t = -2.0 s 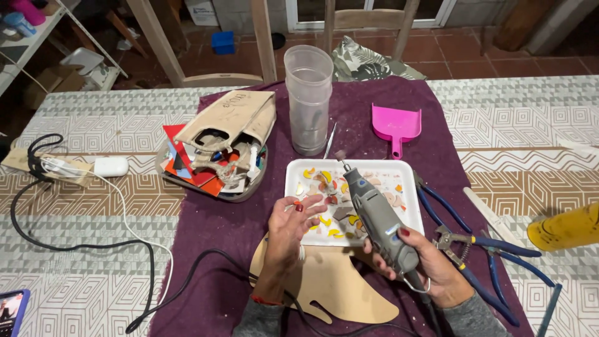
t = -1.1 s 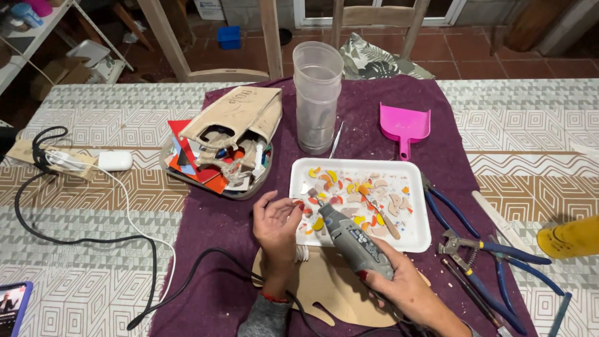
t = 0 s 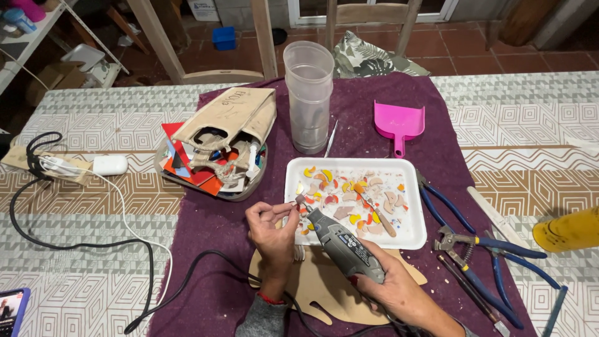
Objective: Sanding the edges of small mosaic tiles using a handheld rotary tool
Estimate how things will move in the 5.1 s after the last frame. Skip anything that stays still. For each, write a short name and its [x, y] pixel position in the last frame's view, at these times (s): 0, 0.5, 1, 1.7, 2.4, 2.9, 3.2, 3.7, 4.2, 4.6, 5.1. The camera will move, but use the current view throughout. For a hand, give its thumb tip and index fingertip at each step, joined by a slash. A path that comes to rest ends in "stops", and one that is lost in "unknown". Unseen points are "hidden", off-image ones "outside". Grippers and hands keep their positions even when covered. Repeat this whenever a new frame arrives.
left hand: [295, 208]/[274, 210] [294, 209]/[273, 208] [296, 209]/[275, 210] [294, 209]/[275, 204] [294, 209]/[274, 204] [294, 211]/[273, 204] [293, 210]/[288, 195] [294, 207]/[291, 204] stops
right hand: [354, 278]/[346, 240] [353, 278]/[346, 239] [354, 279]/[349, 236] [360, 279]/[352, 236] [363, 281]/[354, 237] [362, 278]/[354, 234] [364, 271]/[356, 232] [365, 270]/[358, 232] [361, 274]/[356, 233] stops

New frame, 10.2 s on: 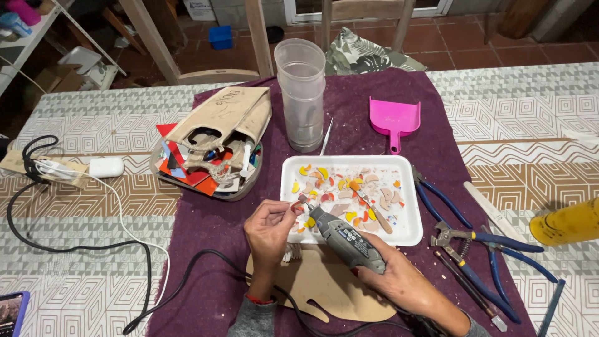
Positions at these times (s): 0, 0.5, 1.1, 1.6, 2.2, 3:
left hand: [296, 207]/[293, 209] [281, 208]/[272, 200] [289, 208]/[287, 200] [290, 208]/[290, 203] stops

